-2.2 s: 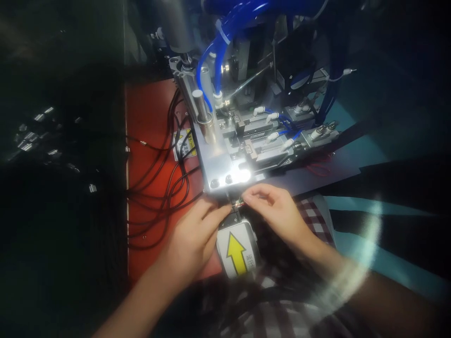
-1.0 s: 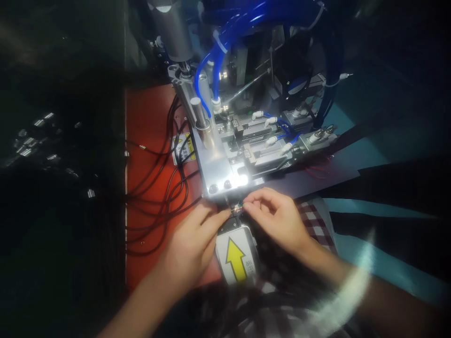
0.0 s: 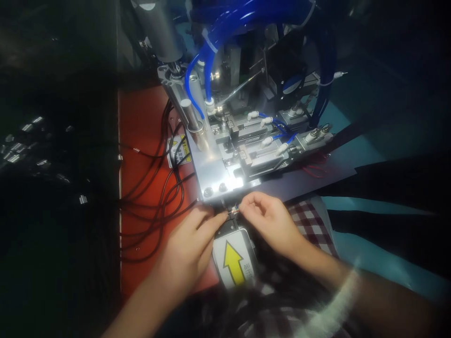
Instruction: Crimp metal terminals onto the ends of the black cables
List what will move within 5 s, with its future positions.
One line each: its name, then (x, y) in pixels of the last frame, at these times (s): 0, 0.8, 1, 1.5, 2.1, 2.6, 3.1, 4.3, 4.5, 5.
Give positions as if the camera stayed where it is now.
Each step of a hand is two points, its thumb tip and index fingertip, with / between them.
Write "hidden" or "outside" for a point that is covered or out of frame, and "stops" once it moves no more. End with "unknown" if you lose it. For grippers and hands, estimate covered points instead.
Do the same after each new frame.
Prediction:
black cable with stripped wire ends: (228, 213) (227, 213) (227, 214) (227, 214) (227, 214) (228, 215) (229, 213) (215, 221) (204, 227) (206, 226)
left hand: (214, 226)/(229, 218) (214, 226)/(230, 218) (215, 226)/(229, 217) (213, 226)/(229, 218) (215, 227)/(228, 218) (214, 227)/(229, 218) (211, 231)/(229, 217) (185, 243)/(204, 226) (179, 246)/(186, 234) (168, 246)/(191, 232)

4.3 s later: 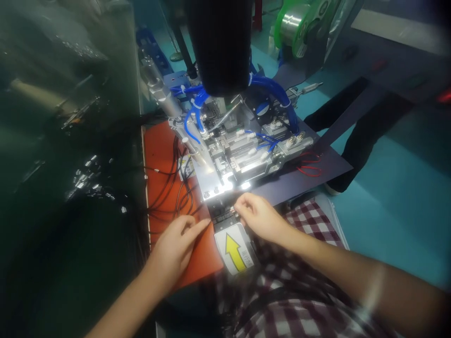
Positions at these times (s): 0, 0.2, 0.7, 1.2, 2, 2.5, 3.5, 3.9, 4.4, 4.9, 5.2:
black cable with stripped wire ends: (216, 218) (208, 223) (210, 222) (209, 223) (205, 227) (204, 227) (203, 227) (201, 230) (200, 219) (195, 211) (195, 210)
left hand: (194, 234)/(208, 222) (190, 236)/(195, 228) (183, 238)/(200, 228) (188, 236)/(200, 229) (187, 237)/(200, 229) (188, 237)/(199, 230) (183, 237)/(197, 231) (184, 239)/(197, 235) (182, 230)/(197, 224) (180, 220)/(192, 216) (181, 219)/(193, 215)
right hand: (238, 206)/(239, 213) (237, 207)/(239, 214) (234, 209)/(236, 213) (230, 211)/(237, 217) (234, 206)/(244, 217) (230, 212)/(237, 216) (243, 208)/(247, 217) (270, 243)/(279, 253) (271, 257)/(280, 267) (265, 266)/(275, 272) (258, 279)/(268, 282)

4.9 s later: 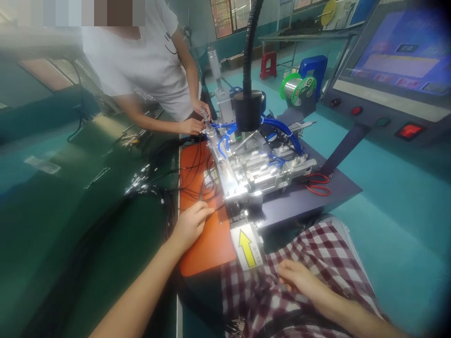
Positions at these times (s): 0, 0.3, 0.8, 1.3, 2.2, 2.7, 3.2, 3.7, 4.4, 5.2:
black cable with stripped wire ends: (218, 207) (218, 207) (219, 203) (220, 204) (209, 212) stops
black cable with stripped wire ends: hidden hidden hidden hidden (231, 318) (186, 291) (215, 284) (253, 276) (254, 241) (259, 256)
left hand: (206, 213)/(215, 213) (207, 213)/(215, 212) (212, 211)/(217, 211) (213, 211)/(217, 210) (216, 310)/(219, 307) (165, 302)/(181, 291) unknown
right hand: (274, 270)/(284, 278) (267, 282)/(277, 288) (257, 292)/(261, 298) outside/(223, 304) (255, 307)/(252, 319) (238, 324)/(236, 314) unknown

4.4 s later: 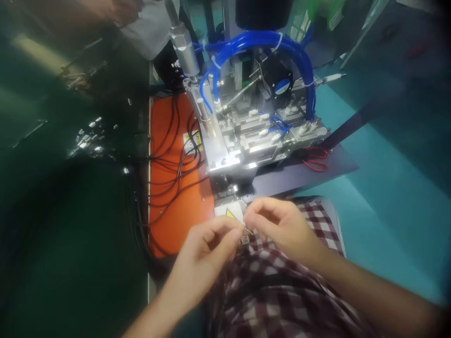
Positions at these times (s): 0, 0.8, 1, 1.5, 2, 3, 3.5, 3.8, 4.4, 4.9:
black cable with stripped wire ends: (244, 227) (249, 245) (243, 233) (239, 229) (236, 225) (240, 231) (245, 238) (246, 238) (248, 240) (256, 255)
left hand: (243, 230)/(244, 244) (251, 248)/(249, 253) (246, 238)/(243, 244) (240, 231)/(237, 239) (238, 230)/(237, 228) (239, 234)/(237, 236) (246, 241)/(243, 243) (246, 241)/(243, 241) (248, 245)/(246, 247) (255, 258)/(252, 259)
right hand: (247, 216)/(252, 227) (257, 228)/(249, 232) (261, 237)/(248, 226) (258, 235)/(246, 230) (239, 224)/(244, 239) (248, 232)/(249, 239) (250, 236)/(254, 243) (250, 236)/(253, 241) (257, 241)/(258, 236) (260, 250)/(263, 255)

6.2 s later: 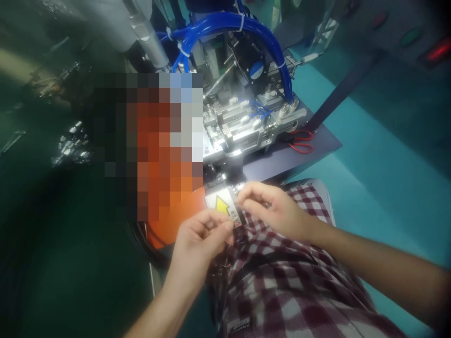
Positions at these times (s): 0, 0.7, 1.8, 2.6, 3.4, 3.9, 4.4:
black cable with stripped wire ends: (233, 220) (224, 211) (220, 179) (220, 179) (218, 176) stops
left hand: (235, 222)/(230, 230) (221, 210)/(219, 219) (222, 177)/(218, 188) (220, 178)/(217, 187) (221, 176)/(218, 182) (221, 176)/(218, 183) (208, 180)/(213, 178)
right hand: (241, 207)/(239, 212) (228, 205)/(233, 216) (221, 180)/(225, 183) (222, 169)/(225, 179) (219, 173)/(222, 179) (223, 171)/(225, 179) (223, 168)/(227, 176)

